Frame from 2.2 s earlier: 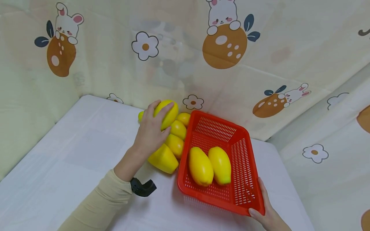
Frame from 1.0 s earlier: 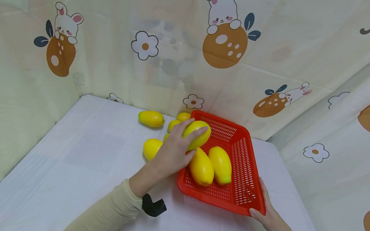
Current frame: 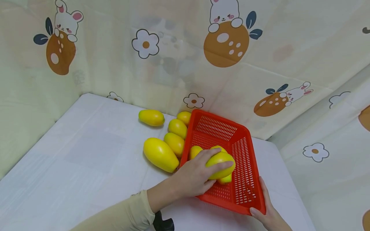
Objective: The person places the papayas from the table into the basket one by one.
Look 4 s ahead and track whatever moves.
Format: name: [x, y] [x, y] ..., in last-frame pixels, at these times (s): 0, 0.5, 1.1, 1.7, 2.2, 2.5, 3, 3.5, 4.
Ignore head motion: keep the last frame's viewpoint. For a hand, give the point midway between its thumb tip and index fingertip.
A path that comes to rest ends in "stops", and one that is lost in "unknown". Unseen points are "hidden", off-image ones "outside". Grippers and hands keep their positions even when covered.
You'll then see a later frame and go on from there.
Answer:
yellow papaya with green tip: [219, 166] [213, 159] [210, 159] [216, 162] [221, 178] [217, 181] [218, 188] stops
left hand: [229, 171] [222, 162] [219, 162] [224, 168] [229, 181] [227, 185] [221, 185] [228, 175] [196, 122]

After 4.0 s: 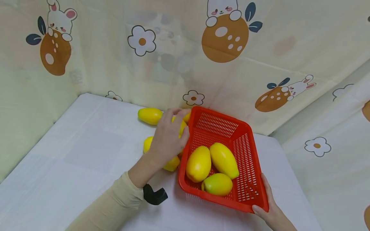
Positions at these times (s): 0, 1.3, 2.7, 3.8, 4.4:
large yellow papaya: [161, 154] [160, 161] [157, 127] [157, 141] [156, 141]
left hand: [196, 120] [177, 146] [172, 126] [172, 142] [171, 144]

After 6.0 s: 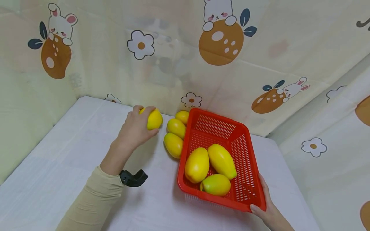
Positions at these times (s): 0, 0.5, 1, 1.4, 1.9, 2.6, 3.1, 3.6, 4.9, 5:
large yellow papaya: [149, 119] [155, 116] [161, 115] [168, 116] [177, 120] [194, 134] [202, 141] [209, 151] [216, 171] [216, 171]
left hand: [164, 119] [169, 116] [174, 116] [179, 118] [188, 124] [206, 139] [213, 147] [219, 158] [225, 178] [225, 178]

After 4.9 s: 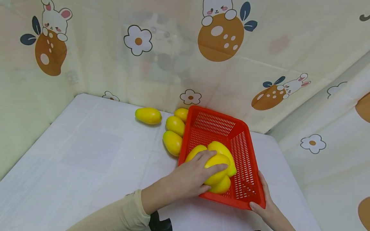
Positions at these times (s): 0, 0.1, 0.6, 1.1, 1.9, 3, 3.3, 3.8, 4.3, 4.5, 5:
large yellow papaya: [215, 169] [215, 169] [218, 171] [221, 171] [228, 168] [228, 164] [228, 162] [222, 158] stops
left hand: [224, 176] [225, 176] [225, 175] [225, 173] [228, 177] [233, 176] [231, 176] [233, 173] [219, 139] [207, 127] [178, 111]

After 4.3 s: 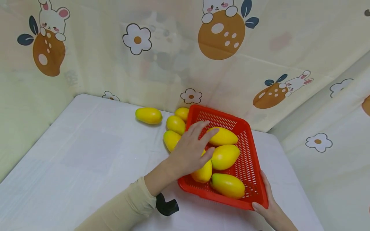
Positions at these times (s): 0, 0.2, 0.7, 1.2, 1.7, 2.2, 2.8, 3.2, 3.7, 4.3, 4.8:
yellow papaya: [149, 116] [149, 116] [149, 116] [149, 116] [149, 116] [149, 116] [148, 116] [146, 113] [142, 108] [140, 101] [144, 96]
left hand: [220, 139] [208, 127] [178, 111] [165, 112] [164, 116] [166, 117] [164, 116] [160, 113] [156, 107] [154, 99] [159, 94]

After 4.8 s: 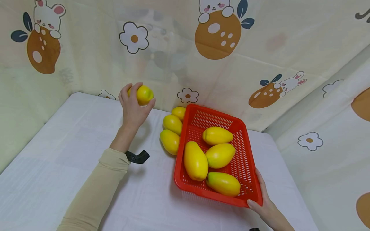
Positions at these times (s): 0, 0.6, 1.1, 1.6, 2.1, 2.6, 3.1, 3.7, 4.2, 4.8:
yellow papaya: [141, 94] [146, 92] [153, 91] [164, 95] [177, 102] [188, 110] [198, 122] [209, 144] [213, 162] [214, 169]
left hand: [156, 93] [161, 90] [169, 91] [179, 95] [192, 104] [202, 113] [212, 124] [223, 149] [226, 169] [226, 176]

